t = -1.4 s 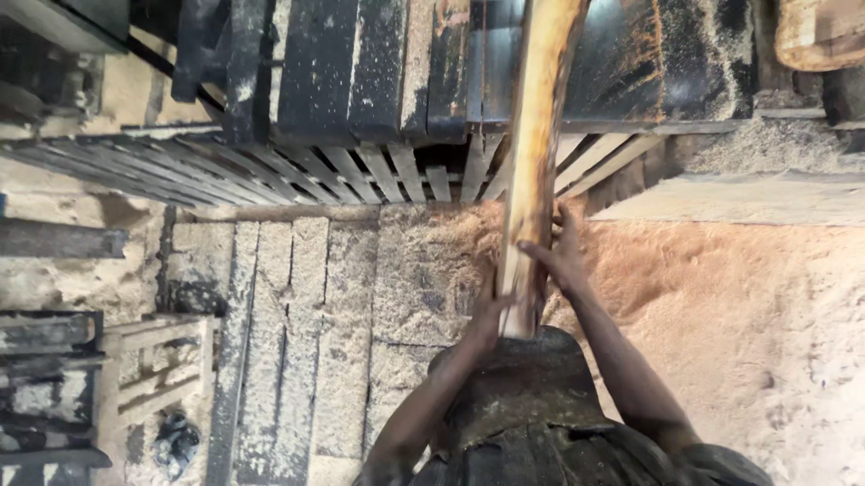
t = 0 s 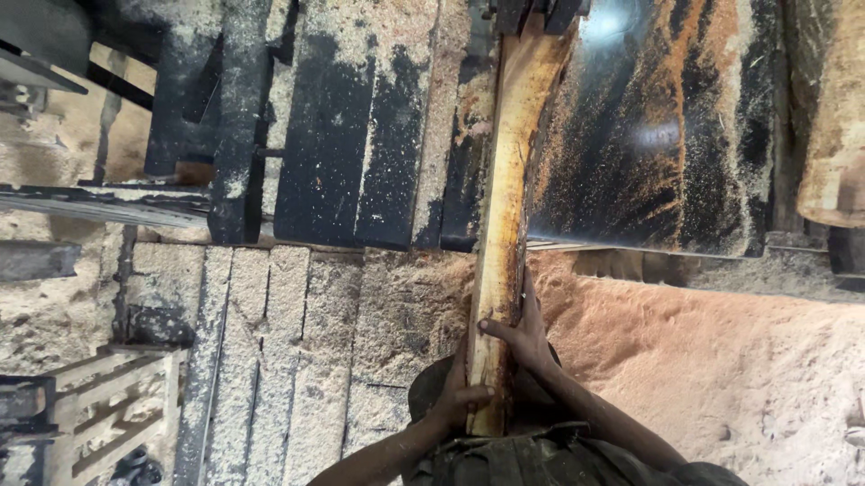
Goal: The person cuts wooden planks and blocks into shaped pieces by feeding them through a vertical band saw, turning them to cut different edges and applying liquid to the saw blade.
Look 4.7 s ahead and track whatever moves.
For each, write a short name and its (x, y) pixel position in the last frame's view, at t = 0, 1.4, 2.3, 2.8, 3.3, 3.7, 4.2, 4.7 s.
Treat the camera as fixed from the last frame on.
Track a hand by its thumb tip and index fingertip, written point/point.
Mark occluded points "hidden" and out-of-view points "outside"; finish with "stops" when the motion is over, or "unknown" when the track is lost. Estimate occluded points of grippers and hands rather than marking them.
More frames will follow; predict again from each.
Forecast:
narrow wooden plank with bark edge: (508, 203) (518, 150) (524, 159) (530, 122) (521, 56) hidden hidden hidden
left hand: (486, 391)/(477, 325) (487, 325)/(463, 274) (494, 258)/(472, 210) (495, 203)/(477, 146) (500, 134)/(491, 92) (328, 170)/(295, 136) (362, 183)/(345, 153) (344, 172)/(327, 149)
right hand: (480, 325)/(525, 263) (481, 312)/(519, 264) (489, 247)/(525, 206) (498, 181)/(536, 141) (507, 121)/(567, 92) outside unknown

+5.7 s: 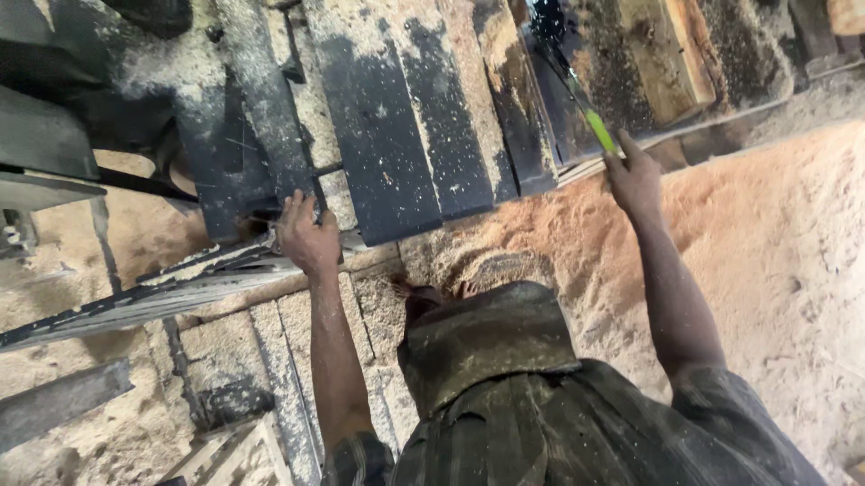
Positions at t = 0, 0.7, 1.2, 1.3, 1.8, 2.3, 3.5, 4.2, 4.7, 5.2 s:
narrow wooden plank with bark edge: (665, 54) (665, 54) (665, 54) (665, 54) (665, 54) (665, 54) (615, 295) (560, 191) (544, 121) (555, 71)
green-handled brush: (589, 113) outside outside outside outside hidden hidden hidden hidden hidden
left hand: (325, 216)/(311, 200) (324, 208)/(308, 193) (340, 202)/(326, 191) (338, 204)/(325, 191) (344, 194)/(330, 180) (311, 209)/(292, 198) (622, 411)/(581, 359) (588, 353)/(537, 306) (570, 322)/(509, 268) (552, 273)/(496, 216)
right hand: (610, 156)/(614, 142) (569, 11)/(540, 6) outside outside/(480, 11) outside (511, 83)/(512, 53) (583, 384)/(602, 305) (544, 327)/(565, 252) (528, 287)/(547, 217) (512, 236)/(536, 167)

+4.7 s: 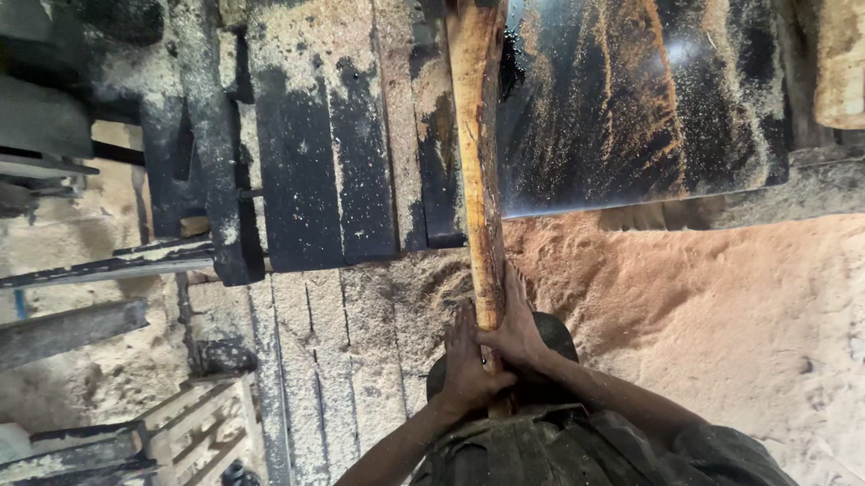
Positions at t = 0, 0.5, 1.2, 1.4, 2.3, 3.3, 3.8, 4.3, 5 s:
narrow wooden plank with bark edge: (480, 182) (476, 145) (468, 105) (464, 105) (459, 101) hidden hidden hidden hidden
wide wooden slab with dark patch: (842, 65) (842, 65) (842, 65) (842, 65) (842, 65) outside outside outside (607, 154)
left hand: (516, 376)/(467, 307) (510, 321)/(461, 254) (499, 233)/(457, 172) (499, 233)/(454, 176) (454, 216)/(450, 198) (480, 200)/(450, 167) (481, 190)/(450, 157) (481, 183)/(455, 149) (538, 234)/(507, 203)
right hand: (475, 333)/(516, 263) (468, 279)/(510, 209) (456, 190)/(499, 126) (456, 182)/(498, 123) (456, 217)/(491, 171) outside (647, 85)/(716, 43) outside (553, 174)/(605, 109)

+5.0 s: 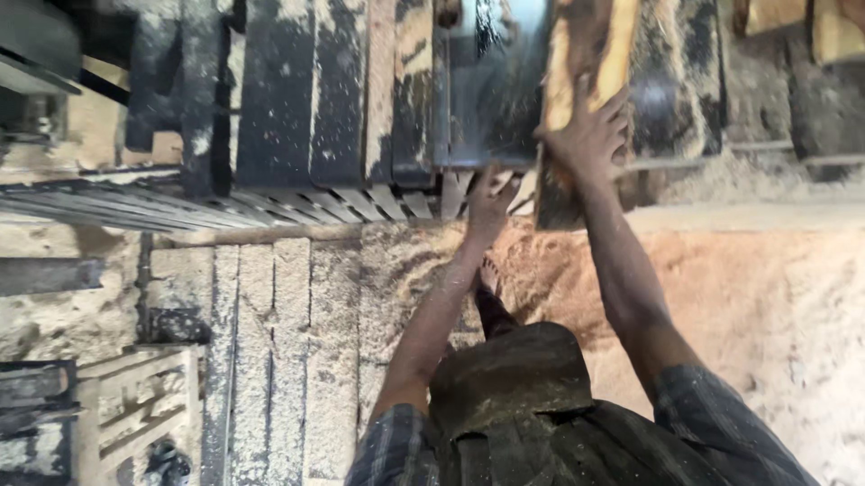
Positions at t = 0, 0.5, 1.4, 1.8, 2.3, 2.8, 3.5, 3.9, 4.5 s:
wide wooden slab with dark patch: (587, 74) (515, 205) (501, 271) (506, 262) (497, 227) (498, 196) (502, 160) (504, 130) (494, 77)
left hand: (518, 185)/(493, 158) (492, 353)/(490, 330) (475, 449)/(476, 407) (474, 448)/(471, 397) (466, 405)/(456, 357) (473, 373)/(453, 330) (480, 334)/(461, 298) (486, 302)/(466, 267) (485, 234)/(463, 203)
right hand: (537, 131)/(589, 75) (510, 323)/(548, 276) (493, 415)/(530, 360) (503, 410)/(533, 359) (503, 362)/(528, 323) (503, 330)/(529, 291) (509, 288)/(534, 255) (514, 254)/(539, 224) (512, 187)/(537, 156)

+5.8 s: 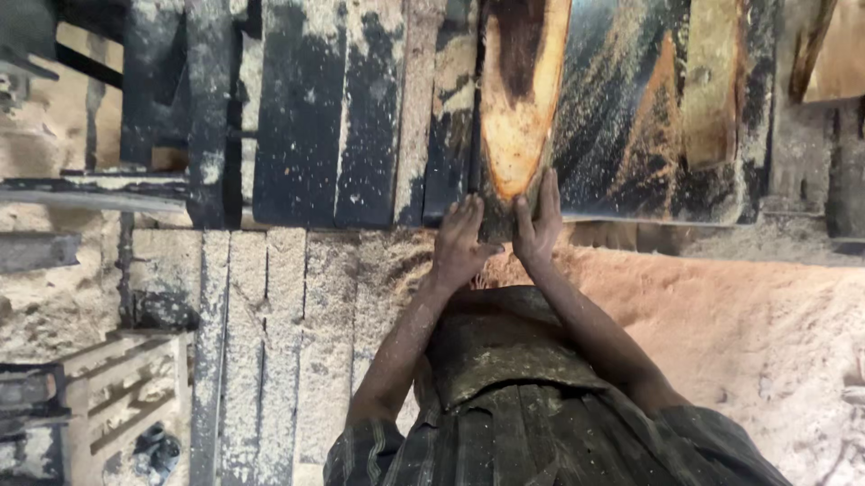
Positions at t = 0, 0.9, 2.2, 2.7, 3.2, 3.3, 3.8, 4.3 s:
narrow wooden plank with bark edge: (712, 81) (712, 81) (642, 211) (511, 285) (489, 238) (483, 227) (469, 124) (501, 23)
wide wooden slab with dark patch: (522, 68) (509, 74) hidden hidden (707, 121) stops
left hand: (503, 243)/(475, 195) (511, 168)/(479, 119) (581, 291)/(561, 244) (510, 411)/(516, 388) (476, 353)/(472, 328) (472, 347)/(467, 317) (459, 299)/(449, 234) (483, 136)/(467, 69)
right hand: (520, 197)/(548, 168) (540, 108)/(558, 85) (615, 284)/(590, 267) (506, 377)/(547, 323) (475, 320)/(521, 271) (467, 316)/(515, 262) (464, 289)/(486, 217) (486, 118)/(519, 44)

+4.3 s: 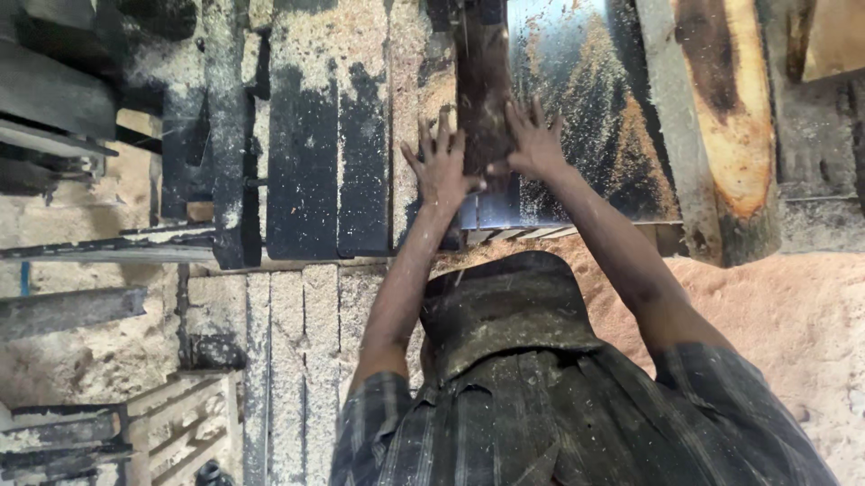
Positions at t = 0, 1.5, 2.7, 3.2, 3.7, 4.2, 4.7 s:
wide wooden slab with dark patch: (716, 101) (556, 230) (533, 254) (530, 239) (533, 230) (523, 200) (497, 201)
left hand: (487, 189)/(462, 130) (519, 436)/(524, 406) (504, 476)/(498, 428) (498, 463)/(495, 418) (498, 446)/(492, 395) (487, 401)/(483, 354) (487, 384)/(482, 346)
right hand: (488, 171)/(509, 98) (553, 369)/(567, 332) (522, 399)/(542, 353) (511, 388)/(530, 338) (505, 370)/(527, 323) (493, 312)/(516, 278) (503, 285)/(516, 261)

